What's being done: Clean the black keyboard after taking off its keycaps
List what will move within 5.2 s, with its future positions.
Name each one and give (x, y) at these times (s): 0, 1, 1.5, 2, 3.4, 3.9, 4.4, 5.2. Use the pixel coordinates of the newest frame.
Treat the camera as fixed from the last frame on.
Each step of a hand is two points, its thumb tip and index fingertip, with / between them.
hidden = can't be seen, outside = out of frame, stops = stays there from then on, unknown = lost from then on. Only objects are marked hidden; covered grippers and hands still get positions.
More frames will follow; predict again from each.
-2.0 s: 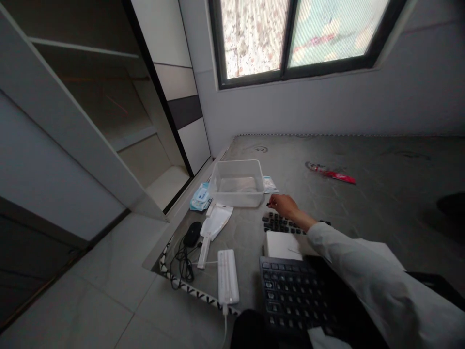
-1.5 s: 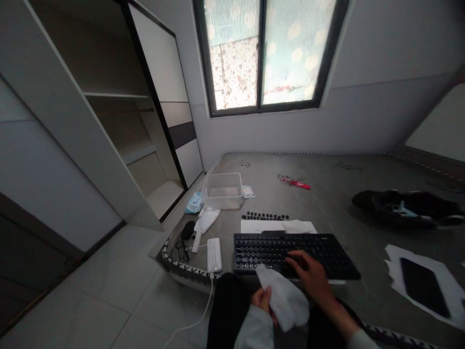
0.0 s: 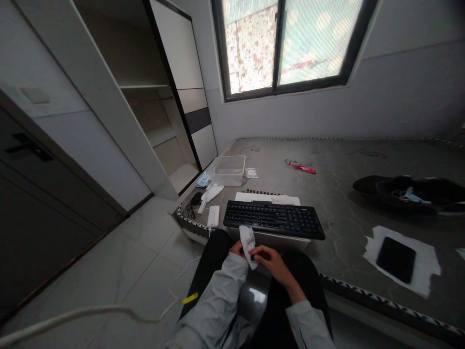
white cleaning wipe: (248, 244) (249, 240) (256, 247) (252, 253) (251, 251) stops
black keycap: (252, 257) (259, 244) hidden hidden hidden hidden hidden hidden
right hand: (254, 257)/(251, 256) (260, 244)/(259, 245) (257, 248)/(257, 248) (252, 263)/(249, 265) (257, 246)/(252, 244) (256, 246)/(256, 251) (255, 247)/(253, 246) (257, 245)/(259, 254)

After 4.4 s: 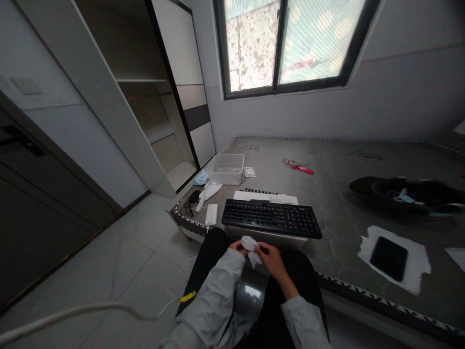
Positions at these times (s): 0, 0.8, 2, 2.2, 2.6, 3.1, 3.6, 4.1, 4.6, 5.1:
right hand: (254, 246)/(251, 245) (255, 244)/(257, 253) (252, 248)/(249, 247) (254, 245)/(250, 244) (256, 244)/(251, 242) (255, 245)/(252, 247) (256, 245)/(255, 245) (259, 243)/(255, 239) (254, 246)/(249, 245) (254, 247)/(254, 253)

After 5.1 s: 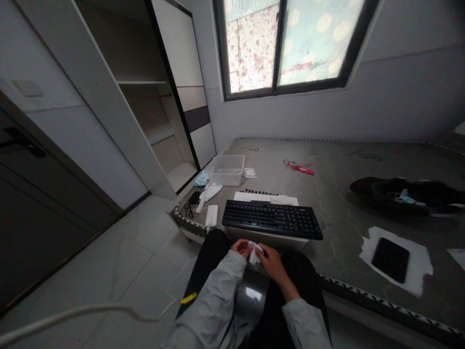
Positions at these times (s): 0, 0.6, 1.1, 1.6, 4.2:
white cleaning wipe: (254, 253) (255, 252) (251, 254) (251, 251) (226, 226)
left hand: (254, 246)/(249, 244) (250, 245)/(248, 243) (249, 244)/(245, 244) (247, 242)/(246, 244) (218, 215)/(220, 214)
right hand: (254, 248)/(254, 255) (255, 245)/(255, 250) (252, 249)/(253, 247) (258, 245)/(256, 245) (231, 207)/(234, 209)

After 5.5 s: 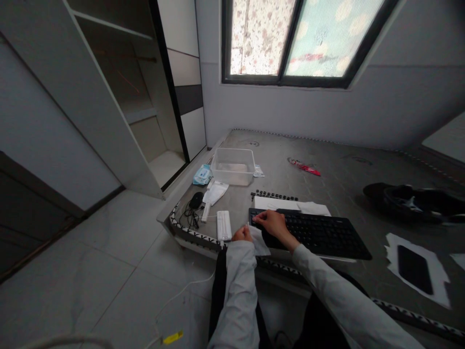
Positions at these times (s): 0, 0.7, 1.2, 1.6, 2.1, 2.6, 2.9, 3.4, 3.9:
black keycap: hidden hidden hidden hidden (258, 190) (258, 190) (258, 190) (257, 190) (265, 180)
right hand: (254, 218)/(256, 221) (255, 216)/(256, 220) (253, 218)/(256, 220) (254, 219)/(256, 221) (275, 192)/(277, 195) (263, 189)/(265, 189) (259, 187)/(259, 187) (259, 188)/(259, 188) (267, 180)/(267, 181)

